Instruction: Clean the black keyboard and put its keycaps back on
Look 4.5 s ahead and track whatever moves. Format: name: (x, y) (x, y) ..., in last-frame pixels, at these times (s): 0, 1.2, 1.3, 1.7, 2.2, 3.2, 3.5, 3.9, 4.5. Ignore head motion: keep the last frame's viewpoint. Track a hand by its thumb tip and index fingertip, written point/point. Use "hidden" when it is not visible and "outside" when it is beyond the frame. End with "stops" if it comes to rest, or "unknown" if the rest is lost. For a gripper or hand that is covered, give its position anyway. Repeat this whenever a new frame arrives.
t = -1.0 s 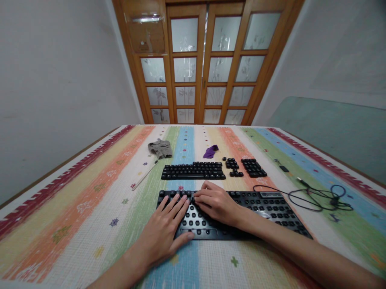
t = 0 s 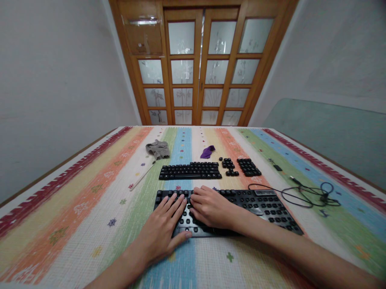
black keycap: (192, 164) (193, 163) (193, 163) (192, 162) (192, 160) (198, 193) stops
left hand: (191, 234)/(191, 200) (196, 231)/(197, 198) (196, 232)/(196, 199) (196, 233)/(196, 199) (199, 230)/(196, 200) (198, 232)/(197, 199) (200, 235)/(198, 199) (201, 237)/(198, 201) (206, 237)/(203, 202)
right hand: (190, 210)/(194, 210) (194, 163)/(193, 165) (194, 163)/(192, 164) (193, 162)/(191, 164) (191, 160)/(190, 161) (198, 200)/(199, 205) (198, 201)/(198, 206) (197, 192)/(198, 194) (197, 161)/(195, 163)

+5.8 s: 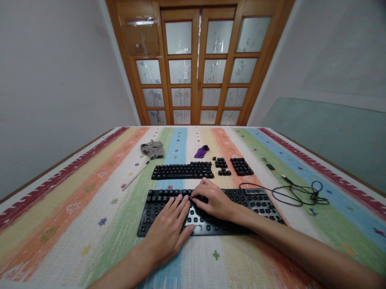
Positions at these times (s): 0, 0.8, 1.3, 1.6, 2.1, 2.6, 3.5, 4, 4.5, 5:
black keycap: (192, 163) (192, 163) (192, 163) (192, 163) (192, 161) (194, 164) (199, 194) stops
left hand: (195, 228)/(193, 204) (197, 225)/(193, 201) (201, 231)/(196, 201) (203, 238)/(198, 202) (206, 245)/(198, 201) (200, 232)/(194, 195) (199, 218)/(198, 190) (199, 215)/(197, 187) (200, 217)/(199, 191) (203, 220)/(200, 193)
right hand: (194, 199)/(192, 201) (193, 204)/(195, 206) (191, 186)/(194, 192) (195, 161)/(194, 163) (191, 161)/(190, 163) (194, 166)/(191, 163) (200, 198)/(196, 195) (200, 198)/(197, 197) (200, 197)/(198, 199) (203, 199)/(196, 203)

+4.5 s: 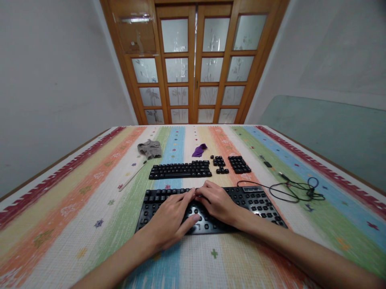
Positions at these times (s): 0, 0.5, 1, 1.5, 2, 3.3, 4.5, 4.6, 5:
black keycap: (194, 162) (194, 162) (194, 162) (194, 162) (194, 162) (191, 158) (201, 194) stops
left hand: (198, 216)/(197, 189) (200, 219)/(197, 191) (205, 232)/(197, 191) (203, 229)/(195, 189) (204, 232)/(198, 192) (201, 234)/(201, 201) (205, 232)/(200, 203) (204, 230)/(201, 202) (205, 227)/(203, 200)
right hand: (197, 196)/(196, 198) (201, 198)/(194, 202) (202, 199)/(194, 202) (201, 199)/(194, 202) (201, 195)/(198, 200) (191, 158)/(190, 159) (202, 196)/(201, 199) stops

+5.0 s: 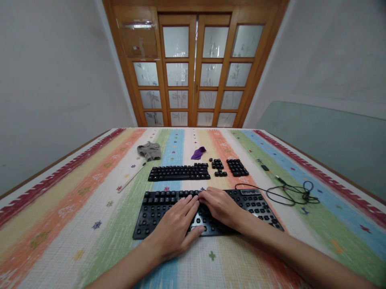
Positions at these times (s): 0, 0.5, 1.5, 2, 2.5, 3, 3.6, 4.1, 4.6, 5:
black keycap: (197, 165) (197, 165) (196, 163) (197, 163) (207, 195) (206, 197) (209, 193) stops
left hand: (204, 229)/(202, 202) (205, 230)/(202, 203) (208, 234)/(205, 202) (206, 231)/(205, 202) (209, 233)/(205, 205) (208, 235)/(204, 205) (213, 235)/(207, 205) (214, 236)/(208, 206) (215, 237)/(209, 206) (216, 239)/(211, 205)
right hand: (202, 198)/(202, 203) (204, 198)/(201, 199) (197, 163)/(195, 164) (197, 163)/(195, 162) (211, 198)/(207, 195) (208, 199)/(204, 198) (206, 203)/(205, 207) (204, 205)/(201, 204) (207, 204)/(205, 206) (206, 167)/(205, 168)

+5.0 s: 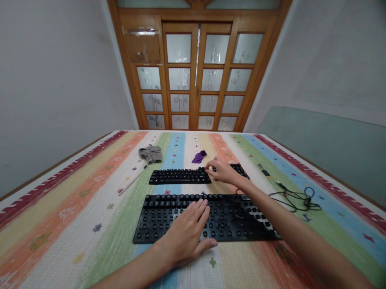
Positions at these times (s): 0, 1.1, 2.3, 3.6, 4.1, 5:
black keycap: (200, 169) (199, 166) (212, 202) (214, 198) stops
right hand: (207, 171)/(205, 171) (198, 165)/(196, 166) (214, 208)/(210, 209) (211, 209)/(213, 214) (213, 177)/(211, 181) (211, 166)/(207, 165)

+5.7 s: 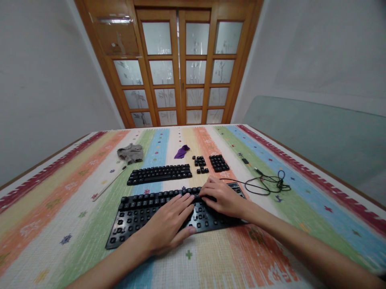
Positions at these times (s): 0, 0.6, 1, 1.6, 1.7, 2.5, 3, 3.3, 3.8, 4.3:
left hand: (196, 231)/(196, 209) (199, 230)/(198, 207) (202, 234)/(199, 207) (159, 231)/(162, 203) (157, 232)/(161, 204) (127, 222)/(126, 198) (124, 218)/(124, 207) (123, 213)/(123, 207) (131, 172)/(131, 173) (138, 170)/(138, 167)
right hand: (203, 197)/(199, 200) (203, 197)/(200, 200) (200, 203)/(203, 206) (194, 223)/(184, 206) (192, 222)/(182, 206) (167, 222)/(161, 207) (143, 224)/(140, 209) (141, 232)/(138, 216) (147, 207)/(145, 207) (149, 211)/(146, 208)

